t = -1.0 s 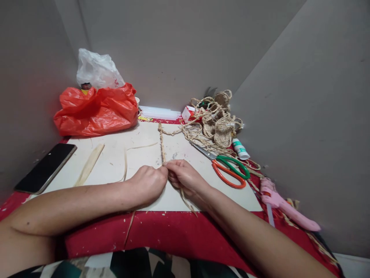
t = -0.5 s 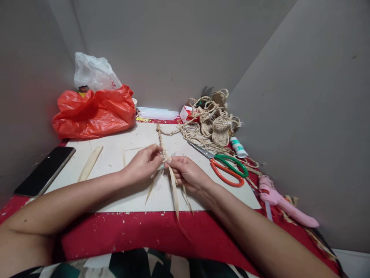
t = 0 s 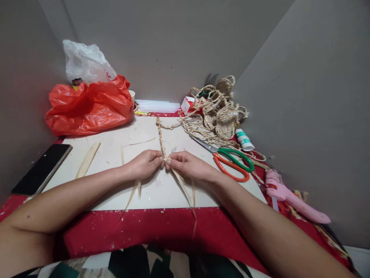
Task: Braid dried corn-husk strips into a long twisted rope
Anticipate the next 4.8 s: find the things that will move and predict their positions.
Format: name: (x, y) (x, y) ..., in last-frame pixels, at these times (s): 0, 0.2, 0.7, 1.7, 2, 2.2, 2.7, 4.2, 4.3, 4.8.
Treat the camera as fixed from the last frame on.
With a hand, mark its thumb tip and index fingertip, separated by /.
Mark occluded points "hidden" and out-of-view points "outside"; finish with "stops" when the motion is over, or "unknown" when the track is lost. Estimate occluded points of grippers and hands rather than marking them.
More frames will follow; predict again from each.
left hand: (164, 161)/(165, 169) (165, 161)/(163, 169) (163, 163)/(162, 170) (170, 160)/(165, 167) (167, 163)/(168, 171) (162, 166)/(165, 173) (157, 179)/(161, 175) (165, 165)/(163, 173) (165, 165)/(162, 173) (168, 166)/(162, 172)
right hand: (165, 163)/(168, 170) (167, 163)/(169, 171) (170, 166)/(174, 175) (168, 154)/(170, 165) (162, 161)/(173, 171) (162, 162)/(168, 172) (159, 165)/(169, 172) (170, 166)/(172, 176) (167, 169)/(170, 179) (167, 205)/(178, 217)

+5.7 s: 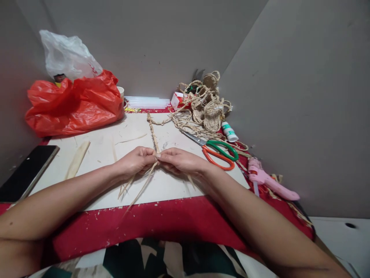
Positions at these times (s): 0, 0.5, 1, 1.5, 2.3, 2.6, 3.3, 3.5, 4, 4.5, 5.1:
thin corn-husk strip: (114, 152) (114, 152) (115, 142) (116, 135) (132, 159) (117, 179) (148, 193) (150, 189) hidden hidden hidden
left hand: (162, 160)/(157, 166) (154, 161)/(149, 171) (149, 159)/(136, 171) (117, 137)/(113, 137) (153, 155)/(149, 157) (151, 155)/(151, 158) (155, 160)/(149, 168) (153, 160)/(148, 167) (152, 152)/(153, 153) (156, 156)/(157, 163) (161, 158)/(152, 155)

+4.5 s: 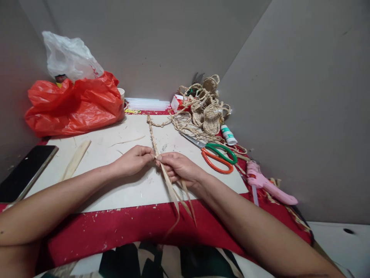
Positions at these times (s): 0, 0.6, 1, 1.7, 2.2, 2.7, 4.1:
left hand: (156, 158)/(156, 165) (160, 160)/(152, 157) (157, 162)/(154, 160) (158, 160)/(154, 161) (159, 158)/(153, 167) (158, 162)/(155, 170) (157, 166)/(152, 174)
right hand: (156, 158)/(159, 165) (157, 157)/(161, 164) (155, 157)/(165, 166) (155, 158)/(159, 165) (158, 162)/(157, 166) (164, 165)/(167, 174) (154, 162)/(162, 171)

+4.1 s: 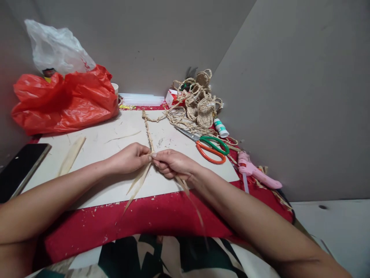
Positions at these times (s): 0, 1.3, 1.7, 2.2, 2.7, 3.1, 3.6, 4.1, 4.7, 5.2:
left hand: (154, 159)/(149, 167) (155, 159)/(154, 165) (155, 158)/(152, 167) (154, 160)/(151, 168) (158, 160)/(154, 167) (159, 158)/(154, 165) (158, 162)/(155, 170) (150, 168)/(148, 169) (151, 155)/(150, 163) (157, 162)/(156, 171)
right hand: (150, 155)/(159, 164) (154, 158)/(157, 163) (156, 162)/(157, 170) (159, 164)/(161, 172) (149, 178)/(152, 189) (163, 151)/(162, 157) (152, 159)/(166, 168) (155, 157)/(159, 168) (157, 161)/(157, 167) (154, 164)/(154, 171)

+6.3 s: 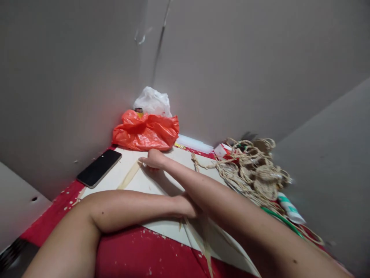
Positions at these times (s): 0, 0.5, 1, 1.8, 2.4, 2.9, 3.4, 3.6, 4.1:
corn-husk braid with loose ends: hidden (198, 189) (210, 191) (212, 186) (211, 185) (208, 185) (208, 186) (212, 188) hidden
wide corn-husk strip: (130, 175) (150, 147) outside (216, 265) (211, 263) (226, 244) hidden (209, 226) (180, 182)
right hand: (140, 163)/(147, 167) (165, 135)/(172, 137) (227, 221)/(228, 227) (219, 216)/(223, 226) (216, 220)/(220, 226) (234, 205)/(237, 212) outside (216, 235)/(223, 244) (193, 158)/(200, 169)

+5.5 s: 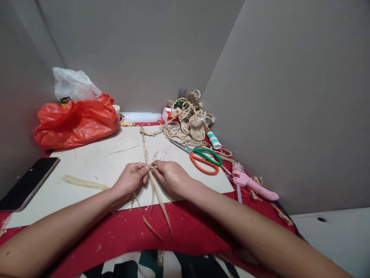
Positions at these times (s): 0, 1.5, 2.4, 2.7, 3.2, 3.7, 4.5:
left hand: (152, 166)/(147, 180) (153, 167)/(150, 173) (152, 169)/(149, 170) (149, 171)/(152, 174) (151, 175)/(154, 177) (149, 174)/(152, 173) (151, 172)/(151, 181)
right hand: (153, 169)/(153, 172) (149, 179)/(150, 181) (148, 167)/(153, 177) (148, 169)/(149, 177) (149, 171)/(155, 178) (148, 174)/(153, 178) (152, 175)/(154, 183)

